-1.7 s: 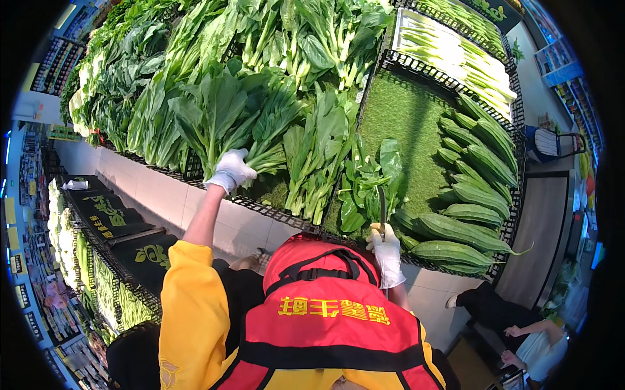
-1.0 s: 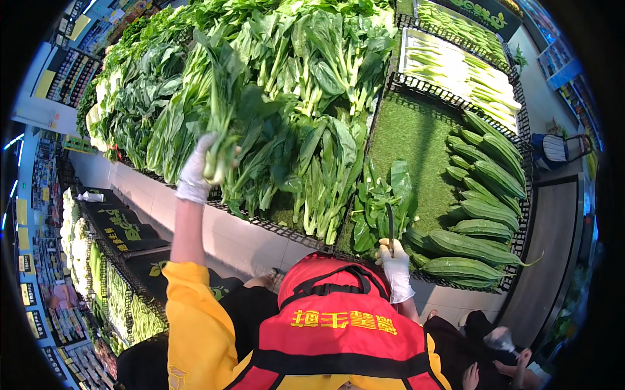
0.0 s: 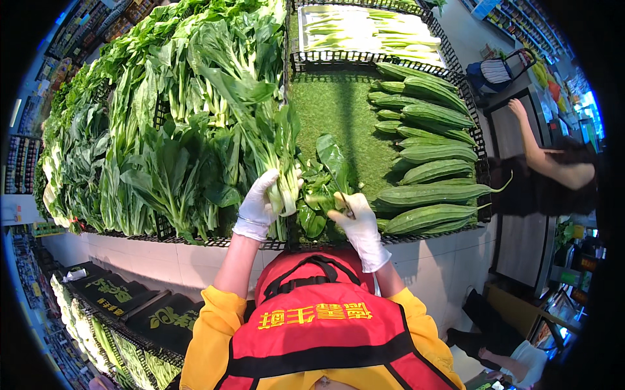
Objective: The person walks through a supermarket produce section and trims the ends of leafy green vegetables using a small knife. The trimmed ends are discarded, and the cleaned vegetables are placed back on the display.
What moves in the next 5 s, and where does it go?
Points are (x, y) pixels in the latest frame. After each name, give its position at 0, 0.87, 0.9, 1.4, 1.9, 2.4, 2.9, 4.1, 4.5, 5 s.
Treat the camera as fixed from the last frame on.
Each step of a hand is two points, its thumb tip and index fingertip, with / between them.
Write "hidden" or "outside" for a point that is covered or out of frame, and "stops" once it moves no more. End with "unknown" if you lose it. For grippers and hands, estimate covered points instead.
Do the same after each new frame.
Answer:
small curved knife: (346, 203) (338, 194) (341, 184) (336, 182) (330, 195) (322, 184) (333, 189) (307, 196) (308, 198) (322, 198)
large bunch of leafy greens: (264, 136) (254, 152) (257, 152) (259, 162) (251, 171) (246, 178) (241, 162) (270, 180) (267, 188) (267, 188)
bunch of broad-leaved greens: hidden hidden hidden hidden hidden hidden hidden (159, 188) (159, 188) (165, 160)
left hand: (271, 172)/(286, 164) (267, 180)/(277, 171) (270, 180)/(279, 171) (289, 182)/(303, 169) (301, 176)/(298, 163) (297, 180)/(294, 168) (283, 166)/(292, 163) (271, 205)/(251, 199) (194, 208)/(171, 204) (168, 193)/(179, 188)
right hand: (334, 209)/(337, 199) (329, 200)/(335, 187) (325, 203)/(331, 191) (316, 207)/(321, 195) (324, 212)/(327, 205) (312, 203)/(315, 199) (324, 208)/(322, 202) (310, 222)/(308, 208) (312, 225)/(310, 210) (322, 224)/(321, 210)

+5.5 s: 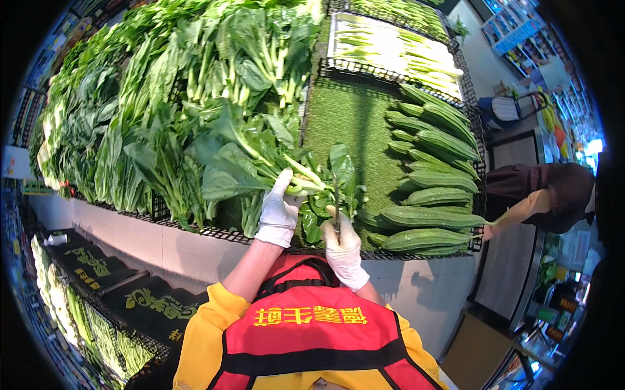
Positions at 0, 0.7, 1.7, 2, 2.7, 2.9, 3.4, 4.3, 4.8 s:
small curved knife: (337, 207) (351, 193) (371, 208) (344, 194) (324, 169) (346, 195) (334, 204) (336, 197) (356, 205)
bunch of broad-leaved greens: (252, 164) (270, 170) (271, 176) (270, 182) (256, 184) (256, 184) hidden hidden hidden
small bunch of leafy greens: hidden hidden hidden hidden (207, 172) (210, 170) (213, 170) (252, 200) (251, 176)
left hand: (284, 172)/(291, 169) (309, 189)/(305, 183) (268, 215)/(250, 203) (272, 226)/(256, 213) (220, 208)/(205, 202) (207, 198)/(210, 198) (271, 180)/(275, 171) (324, 194)/(324, 192) (326, 181)/(328, 182)
right hand: (327, 224)/(333, 208) (340, 209)/(338, 208) (362, 224)/(366, 222) (336, 214)/(337, 206) (318, 193)/(317, 182) (338, 216)/(338, 208) (322, 227)/(324, 214) (331, 214)/(331, 212) (345, 224)/(342, 226)

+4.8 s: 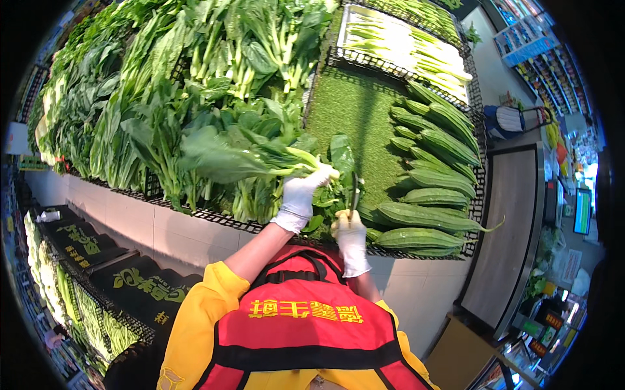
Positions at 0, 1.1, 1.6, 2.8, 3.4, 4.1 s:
small curved knife: (353, 198) (341, 197) (343, 204) (359, 202) (354, 203) (336, 195)
leafy green stalk: hidden hidden hidden (195, 151) (194, 153) (192, 177)
left hand: (325, 171)/(327, 172) (260, 220)/(250, 206) (285, 197)/(297, 175) (317, 205)/(320, 194) (193, 194)/(185, 184) (215, 176)/(220, 168)
right hand: (341, 215)/(337, 218) (341, 207)/(331, 214) (340, 216)/(332, 222) (356, 212)/(350, 218) (350, 214)/(343, 220) (327, 221)/(326, 222)

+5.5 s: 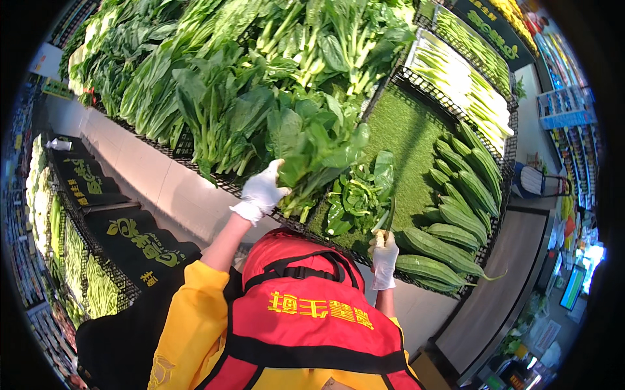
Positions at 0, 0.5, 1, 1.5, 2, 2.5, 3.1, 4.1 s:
small curved knife: (390, 219) (370, 206) (371, 213) (363, 211) (366, 218) (370, 222) (369, 209) (284, 141)
broad-leaved green stalk: (249, 117) (249, 117) (251, 119) (257, 146) (293, 182) (294, 161) (285, 149) (284, 140)
large green leaf with stem: hidden hidden hidden hidden (227, 125) (227, 125) (227, 125) (211, 152)
left hand: (289, 190)/(278, 167) (271, 177)/(255, 166) (245, 155)/(246, 159) (315, 171)/(313, 161) (350, 203)/(350, 197) (346, 204)/(345, 198) (267, 188)/(265, 168) (234, 157)/(223, 154)
right hand: (379, 232)/(375, 234) (360, 226)/(358, 225) (361, 232)/(359, 231) (351, 229)/(351, 225) (360, 228)/(362, 224) (360, 233)/(355, 235) (355, 227)/(352, 227) (278, 157)/(274, 153)

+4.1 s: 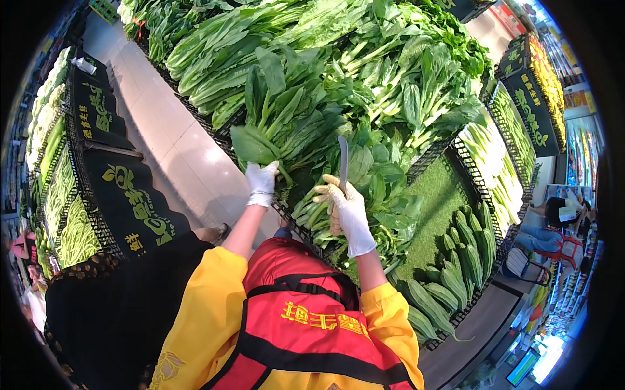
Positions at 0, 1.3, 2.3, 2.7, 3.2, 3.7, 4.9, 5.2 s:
small curved knife: (343, 171) (405, 268) (421, 261) (407, 273) (390, 260) (394, 259) (322, 159) (324, 157)
large green leaf with stem: (256, 146) (397, 229) stops
bunch of long-leaved greens: hidden (299, 135) (466, 220) (434, 250) (437, 271) (462, 281) (323, 158) (322, 166)
left hand: (277, 161)/(267, 152) (289, 168)/(274, 165) (374, 222)/(387, 223) (392, 254)/(395, 240) (387, 248)/(387, 237) (397, 235)/(397, 227) (296, 205)/(297, 182) (294, 182)/(295, 173)
right hand: (333, 185)/(327, 177) (388, 271)/(390, 266) (388, 270)/(393, 260) (390, 280)/(396, 273) (381, 269)/(382, 266) (380, 270)/(376, 269) (325, 175)/(328, 163) (325, 174)/(328, 164)

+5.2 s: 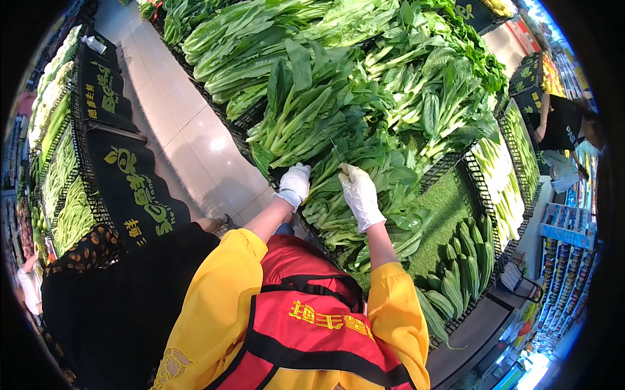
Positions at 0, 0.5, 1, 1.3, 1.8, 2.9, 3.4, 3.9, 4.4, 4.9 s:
small curved knife: (341, 158) (349, 155) (410, 207) (453, 259) (431, 271) (407, 271) (417, 257) (403, 276) (394, 264) (396, 278)
slender green stalk: hidden (303, 164) (360, 197) (401, 227) (415, 264) (386, 217) (398, 239) (383, 212) (381, 236) (350, 175)
left hand: (306, 180)/(307, 170) (291, 172)/(297, 177) (357, 231)/(359, 219) (387, 257)/(391, 245) (399, 287)/(398, 278) (398, 237)/(399, 229) (397, 261)/(397, 250) (388, 212)/(387, 210) (392, 239)/(393, 239) (338, 193)/(340, 174)
right hand: (340, 175)/(343, 166) (344, 175)/(345, 165) (382, 218)/(384, 207) (433, 253)/(437, 245) (406, 277)/(423, 264) (390, 280)/(395, 274) (391, 269)/(399, 263) (394, 279)/(401, 276) (388, 270)/(392, 268) (382, 289)/(380, 287)

